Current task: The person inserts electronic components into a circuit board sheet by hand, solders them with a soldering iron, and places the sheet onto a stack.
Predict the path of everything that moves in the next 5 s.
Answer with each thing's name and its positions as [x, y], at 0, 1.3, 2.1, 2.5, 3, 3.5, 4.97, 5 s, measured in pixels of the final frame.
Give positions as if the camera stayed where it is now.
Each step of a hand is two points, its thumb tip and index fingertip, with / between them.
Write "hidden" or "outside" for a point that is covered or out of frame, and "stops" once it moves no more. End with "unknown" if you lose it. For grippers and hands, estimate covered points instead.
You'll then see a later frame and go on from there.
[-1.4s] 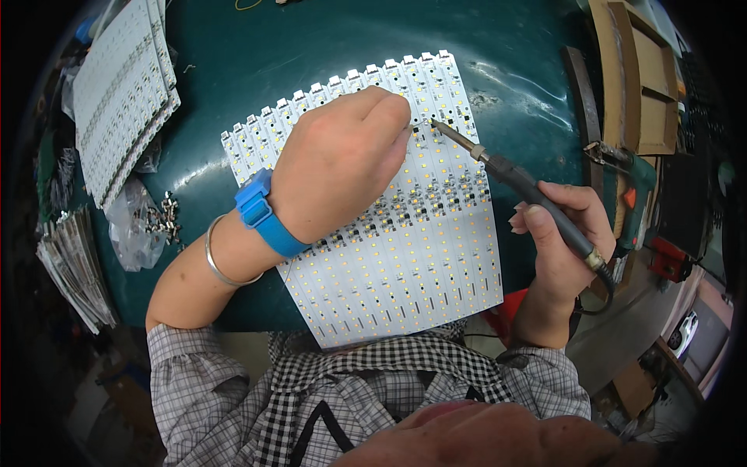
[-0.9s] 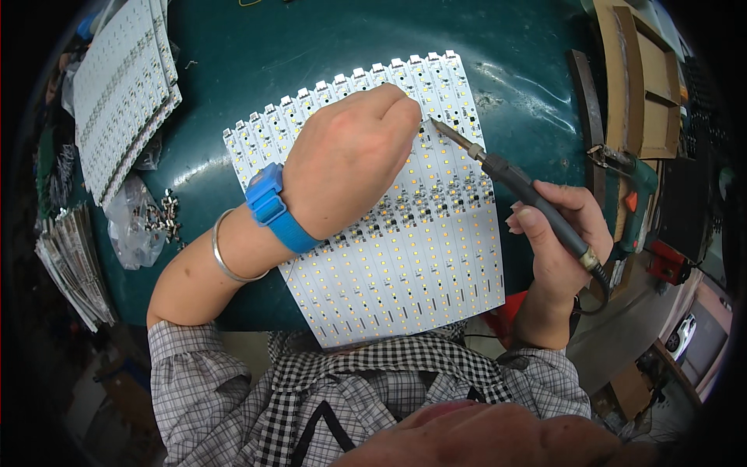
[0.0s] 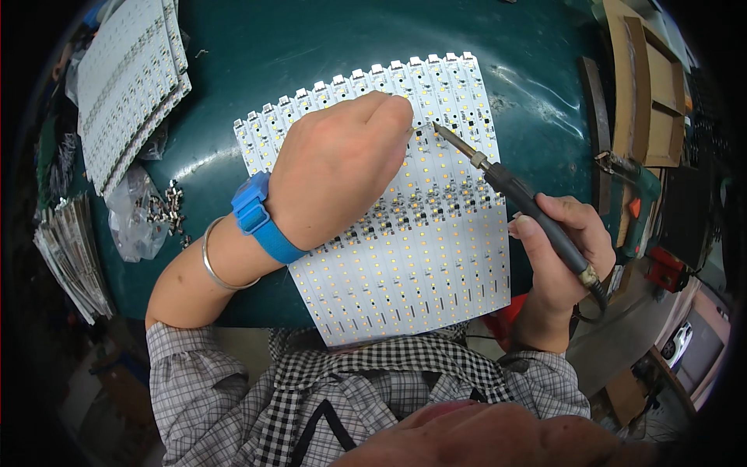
soldering iron with dark handle: [522, 201] [504, 200] [495, 203] [526, 198] [485, 198] [479, 200] [485, 195] [496, 195]
thin solder wire: [419, 126] [403, 131] hidden hidden [385, 137] [386, 137] hidden hidden
left hand: [392, 135]/[398, 127] [382, 142]/[372, 141] [384, 138]/[384, 131] [360, 138]/[356, 135] [358, 150]/[360, 140] [364, 149]/[366, 141] [347, 154]/[335, 151] [344, 156]/[329, 153]
right hand: [520, 220]/[539, 198] [503, 224]/[523, 199] [489, 233]/[514, 199] [547, 240]/[569, 214] [482, 231]/[509, 202] [474, 234]/[504, 204] [492, 242]/[520, 207] [511, 240]/[536, 206]

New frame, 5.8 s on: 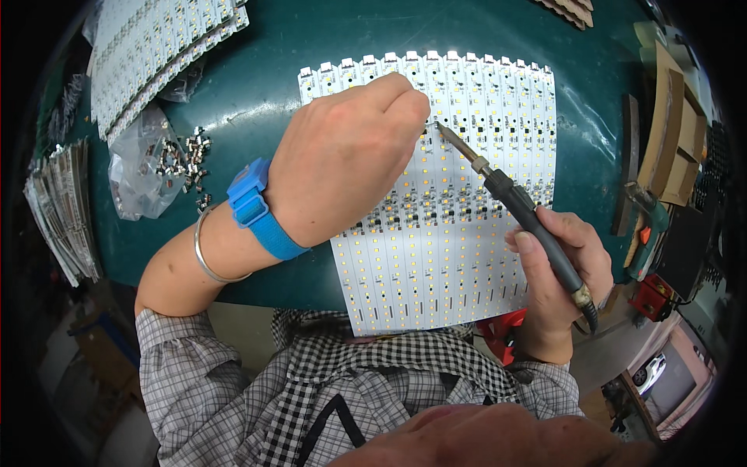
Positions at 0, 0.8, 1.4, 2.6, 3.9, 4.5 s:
soldering iron with dark handle: [517, 205] [557, 207] [502, 205] [487, 210] [469, 213] [460, 214]
thin solder wire: hidden hidden hidden [389, 127] [371, 128] [364, 130]
left hand: [403, 129]/[406, 120] [389, 124]/[379, 118] [389, 133]/[389, 123] [359, 137]/[359, 128] [348, 144]/[346, 133] [355, 144]/[349, 137]
right hand: [518, 233]/[541, 211] [560, 260]/[593, 231] [500, 239]/[526, 219] [488, 245]/[515, 224] [468, 248]/[498, 224] [453, 249]/[487, 229]

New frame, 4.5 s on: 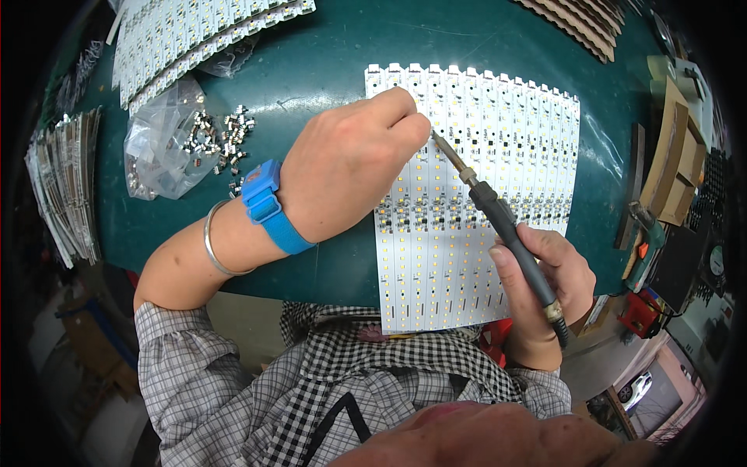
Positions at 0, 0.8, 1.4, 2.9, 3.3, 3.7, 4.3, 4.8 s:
soldering iron with dark handle: [498, 218] [494, 214] [485, 215] [473, 213] [472, 218] [496, 217] [477, 208] [487, 221]
thin solder wire: [420, 133] [410, 134] hidden hidden [393, 137] [375, 137] [394, 133] hidden
left hand: [405, 145]/[404, 137] [384, 144]/[385, 135] [390, 145]/[387, 137] [369, 141]/[365, 133] [369, 141]/[367, 135] [349, 141]/[345, 135] [371, 138]/[366, 130] [354, 138]/[347, 138]
right hand: [490, 250]/[522, 233] [491, 247]/[519, 227] [476, 251]/[509, 231] [465, 252]/[501, 225] [457, 259]/[494, 232] [498, 259]/[527, 231] [474, 248]/[507, 222] [495, 259]/[524, 238]

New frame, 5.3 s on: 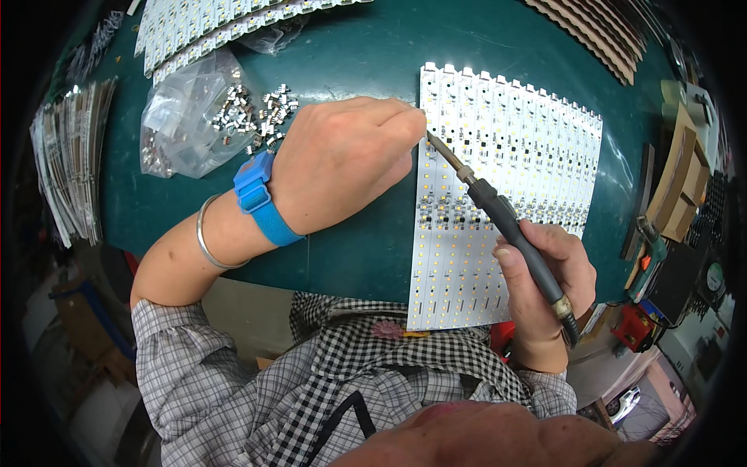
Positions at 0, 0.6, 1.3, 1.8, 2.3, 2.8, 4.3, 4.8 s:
soldering iron with dark handle: [497, 211] [494, 216] [554, 213] [640, 237] [637, 253] [625, 237] [632, 259] [632, 259]
white LED circuit board sheet with tan back: [508, 208] [508, 208] [508, 208] [508, 208] [508, 208] [508, 208] [515, 192] [537, 214]
left hand: [399, 141]/[394, 137] [404, 136]/[403, 130] [403, 136]/[398, 132] [386, 154]/[385, 147] [364, 170]/[353, 166] [385, 187]/[375, 177] [402, 180]/[399, 149] [379, 185]/[379, 173]
right hand: [491, 251]/[525, 228] [478, 258]/[516, 230] [549, 268]/[581, 233] [651, 287]/[649, 266] [646, 279]/[640, 272] [630, 259]/[624, 249] [582, 224]/[577, 202] [610, 216]/[608, 205]

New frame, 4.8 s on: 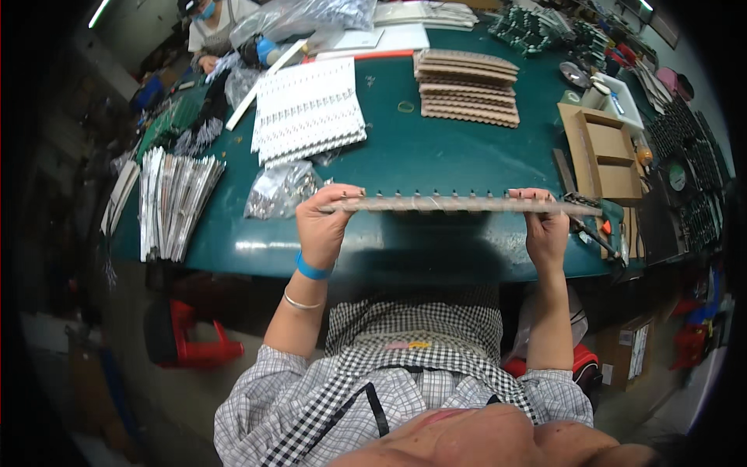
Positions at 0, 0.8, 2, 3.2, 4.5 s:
white LED circuit board sheet with tan back: [449, 204] [446, 244] [447, 251] [489, 212] [442, 293]
left hand: [362, 201]/[360, 194] [363, 229]/[367, 218] [356, 230]/[358, 220] [388, 226]/[391, 216] [369, 253]/[360, 249]
right hand: [524, 198]/[520, 193] [523, 229]/[517, 212] [505, 242]/[513, 220] [481, 263]/[483, 255] [507, 256]/[512, 238]

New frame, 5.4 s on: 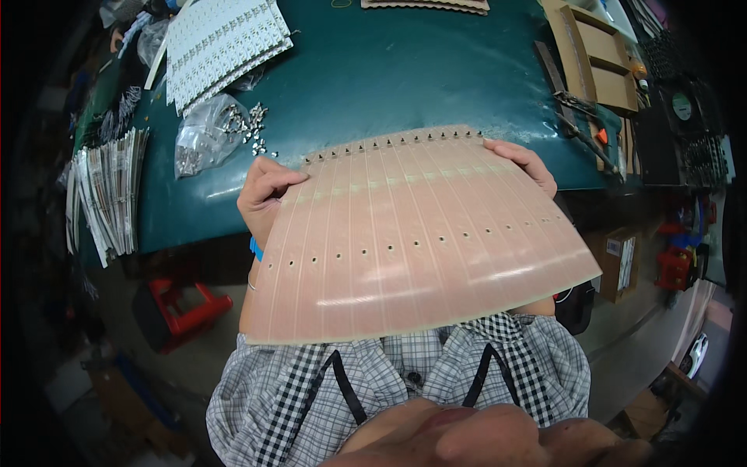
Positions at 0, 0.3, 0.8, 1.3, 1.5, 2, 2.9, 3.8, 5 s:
white LED circuit board sheet with tan back: [406, 222] [255, 173] [242, 107] outside outside outside outside stops
left hand: [313, 182]/[302, 181] [208, 145]/[224, 130] [244, 97]/[300, 67] [356, 106]/[369, 110] [299, 162]/[309, 163] [309, 203]/[299, 201] [318, 194]/[310, 195] [209, 249]/[212, 249] [293, 197]/[260, 180]
right hand: [492, 163]/[496, 148] [442, 175]/[433, 174] [410, 150]/[381, 167] [512, 17]/[491, 14] outside outside [519, 122]/[520, 128] [233, 222]/[234, 216] outside

